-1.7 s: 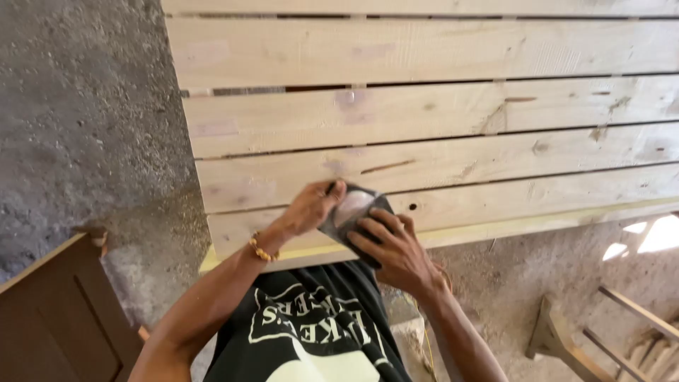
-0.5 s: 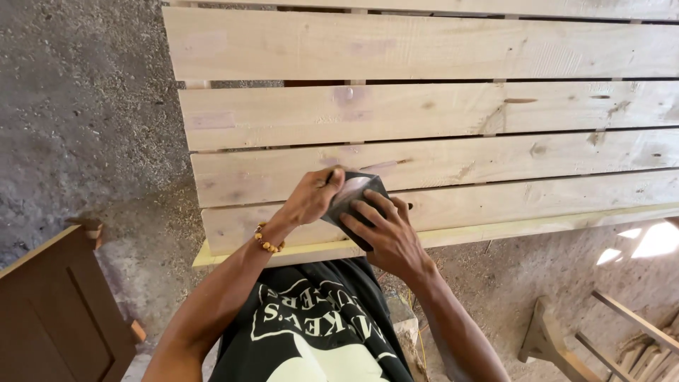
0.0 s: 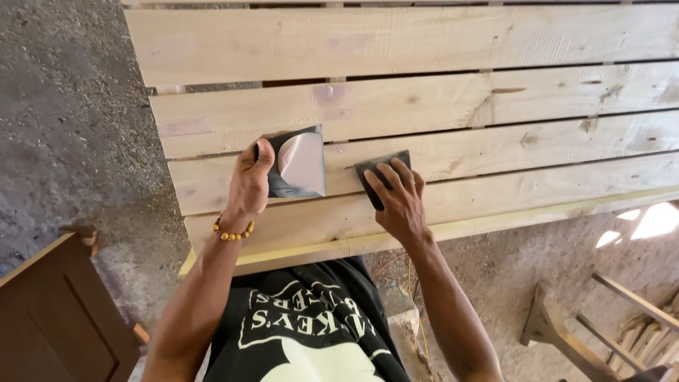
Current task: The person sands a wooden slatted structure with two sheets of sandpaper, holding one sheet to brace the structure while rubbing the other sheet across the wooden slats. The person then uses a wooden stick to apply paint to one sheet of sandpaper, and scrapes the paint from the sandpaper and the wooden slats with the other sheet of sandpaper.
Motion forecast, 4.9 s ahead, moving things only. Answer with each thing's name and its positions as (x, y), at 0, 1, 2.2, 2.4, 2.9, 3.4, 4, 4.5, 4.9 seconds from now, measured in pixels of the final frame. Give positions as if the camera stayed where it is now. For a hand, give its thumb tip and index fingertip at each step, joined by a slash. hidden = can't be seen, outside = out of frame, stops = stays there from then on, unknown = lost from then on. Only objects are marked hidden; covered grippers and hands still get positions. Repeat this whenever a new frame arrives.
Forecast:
dark scraper blade with pink putty: (293, 162) (278, 166) (285, 183) (264, 166) (288, 208) (355, 248) (308, 224) (284, 231) (319, 247)
plain dark scraper blade: (383, 176) (362, 189) (401, 194) (358, 198) (323, 239) (396, 259) (402, 217) (380, 239) (370, 254)
left hand: (264, 139)/(273, 162) (245, 141)/(261, 164) (251, 164)/(274, 175) (223, 153)/(243, 176) (249, 188)/(273, 190) (345, 224)/(357, 225) (271, 214)/(294, 196) (244, 220)/(272, 205) (289, 226)/(315, 219)
right hand: (379, 198)/(368, 173) (360, 215)/(346, 186) (421, 208)/(395, 192) (367, 209)/(352, 187) (336, 255)/(313, 225) (404, 285)/(379, 266) (400, 238)/(387, 211) (393, 261)/(375, 232) (366, 266)/(357, 251)

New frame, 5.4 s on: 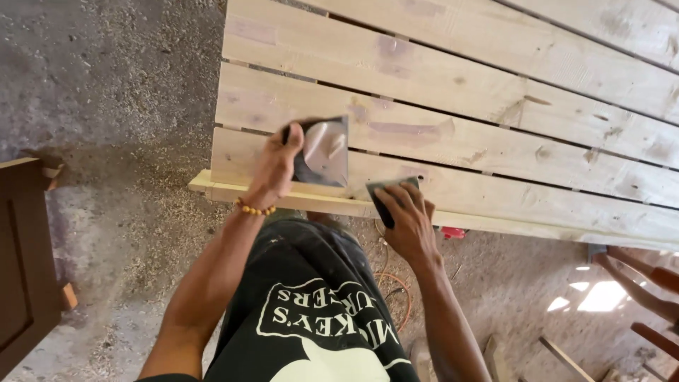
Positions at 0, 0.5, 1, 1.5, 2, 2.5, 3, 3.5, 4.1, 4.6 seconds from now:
dark scraper blade with pink putty: (319, 152) (308, 159) (324, 182) (268, 235) (292, 285) (304, 288) (307, 285) (313, 286) (319, 278) (367, 199)
plain dark scraper blade: (392, 197) (377, 201) (384, 168) (367, 134) (332, 174) (334, 164) (341, 171) (339, 171) (349, 172) (398, 182)
left hand: (301, 127)/(317, 136) (276, 141)/(298, 143) (286, 168)/(313, 158) (225, 261)/(238, 220) (263, 312)/(268, 282) (275, 314)/(280, 287) (280, 311)/(286, 281) (284, 314)/(290, 285) (292, 307)/(303, 277) (332, 220)/(341, 187)
right hand: (381, 224)/(378, 191) (386, 222)/(372, 191) (401, 182)/(372, 172) (411, 132)/(365, 160) (376, 169)/(349, 188) (369, 161)/(358, 165) (385, 162)/(359, 188) (367, 167)/(362, 168) (384, 174)/(367, 185) (422, 209)/(397, 193)

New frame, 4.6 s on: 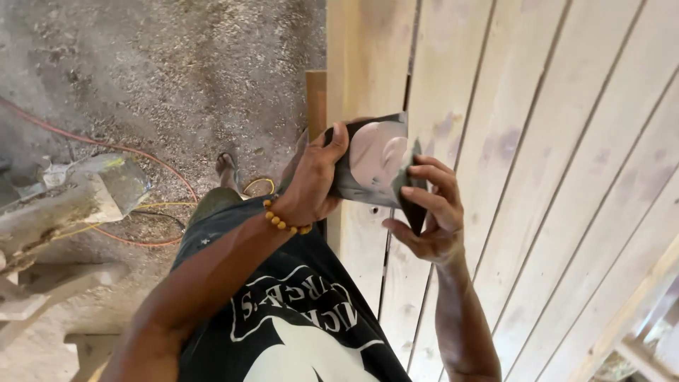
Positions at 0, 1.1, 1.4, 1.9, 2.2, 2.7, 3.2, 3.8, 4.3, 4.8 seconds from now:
dark scraper blade with pink putty: (371, 159) (419, 150) (403, 151) (394, 158) (382, 220) (415, 284) (421, 256) (387, 284) (384, 244) (356, 239)
plain dark scraper blade: (412, 189) (362, 246) (363, 228) (348, 226) (372, 271) (407, 315) (367, 286) (414, 364) (412, 333) (395, 281)
left hand: (339, 121)/(374, 124) (460, 108)/(450, 131) (448, 118)/(431, 138) (429, 125)/(407, 145) (416, 185)/(406, 209) (429, 289)/(438, 283) (428, 245)/(436, 254) (427, 249)/(423, 268) (373, 207)/(402, 207) (359, 201)/(375, 217)
right hand: (380, 224)/(404, 191) (332, 215)/(369, 232) (342, 196)/(368, 214) (343, 218)/(348, 218) (348, 259)/(387, 263) (388, 307)/(420, 312) (326, 285)/(364, 278) (392, 363)/(409, 363) (403, 337)/(410, 342) (387, 306)/(374, 286)

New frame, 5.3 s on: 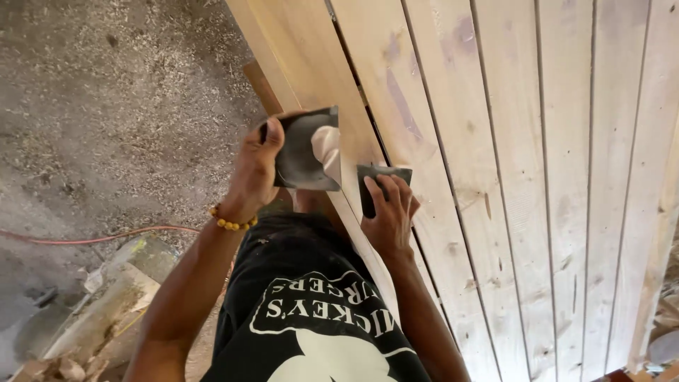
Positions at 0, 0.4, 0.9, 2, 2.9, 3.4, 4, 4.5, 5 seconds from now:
dark scraper blade with pink putty: (307, 150) (305, 162) (373, 232) (361, 190) (377, 131) (413, 142) (443, 129) (482, 188) (521, 132)
plain dark scraper blade: (383, 187) (380, 194) (397, 259) (399, 254) (398, 213) (433, 221) (478, 207) (488, 230) (481, 205)
left hand: (271, 117)/(304, 117) (272, 132)/(303, 132) (361, 197)/(382, 205) (361, 157)/(364, 159) (382, 87)/(385, 105) (430, 98)/(417, 122) (461, 84)/(445, 108) (506, 153)/(492, 178) (547, 103)/(521, 122)
right hand: (370, 206)/(368, 180) (369, 221)/(363, 188) (392, 274)/(399, 258) (383, 265)/(391, 241) (395, 234)/(406, 209) (425, 237)/(440, 215) (459, 215)/(478, 196) (473, 235)/(499, 220) (458, 215)/(484, 190)

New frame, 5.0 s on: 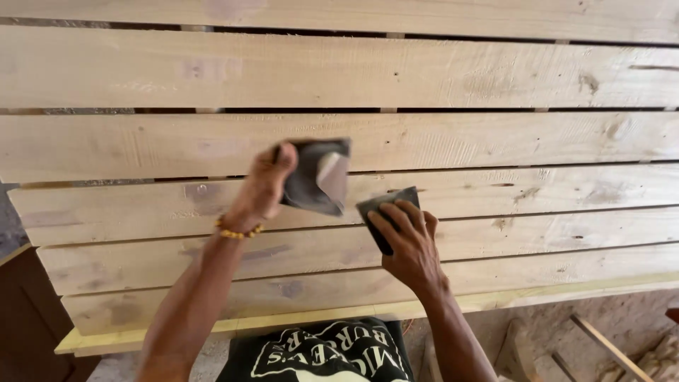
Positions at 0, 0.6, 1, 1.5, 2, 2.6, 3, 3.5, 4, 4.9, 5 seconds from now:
dark scraper blade with pink putty: (315, 175) (310, 165) (312, 170) (310, 171) (327, 182) (309, 171) (301, 186) (298, 193) (289, 184) (341, 211) (322, 187)
plain dark scraper blade: (389, 216) (387, 196) (390, 210) (385, 196) (389, 214) (392, 191) (375, 184) (405, 178) (402, 194) (387, 241) (405, 232)
left hand: (289, 148)/(313, 152) (285, 139)/(302, 154) (283, 144)/(283, 170) (279, 144)/(280, 169) (296, 156)/(308, 174) (261, 139)/(300, 152) (254, 156)/(295, 157) (254, 163)/(295, 169) (243, 158)/(283, 159) (329, 188)/(338, 197) (294, 181)/(304, 176)
right hand: (385, 243)/(369, 216) (379, 216)/(370, 185) (382, 237)/(375, 201) (375, 216)/(369, 186) (394, 222)/(379, 198) (415, 209)/(383, 181) (402, 197)/(370, 178) (433, 190)/(404, 177) (411, 213)/(398, 180) (393, 270)/(372, 245) (398, 256)/(387, 230)

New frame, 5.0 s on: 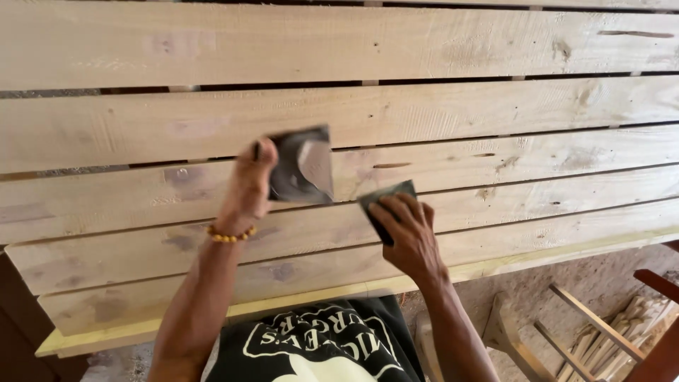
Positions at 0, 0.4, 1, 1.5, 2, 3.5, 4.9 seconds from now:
dark scraper blade with pink putty: (300, 166) (307, 165) (302, 176) (305, 179) (342, 180) (236, 130) (220, 148)
plain dark scraper blade: (387, 208) (389, 190) (383, 187) (402, 183) (397, 204) (386, 108) (286, 131)
left hand: (271, 160)/(281, 156) (277, 138)/(296, 152) (274, 148)/(276, 171) (275, 151)/(274, 177) (310, 146)/(336, 151) (183, 109)/(221, 100) (158, 143)/(196, 128)
right hand: (382, 233)/(369, 207) (383, 214)/(375, 184) (375, 207)/(368, 180) (392, 199)/(389, 176) (399, 218)/(387, 191) (381, 138)/(368, 102) (307, 148)/(281, 113)

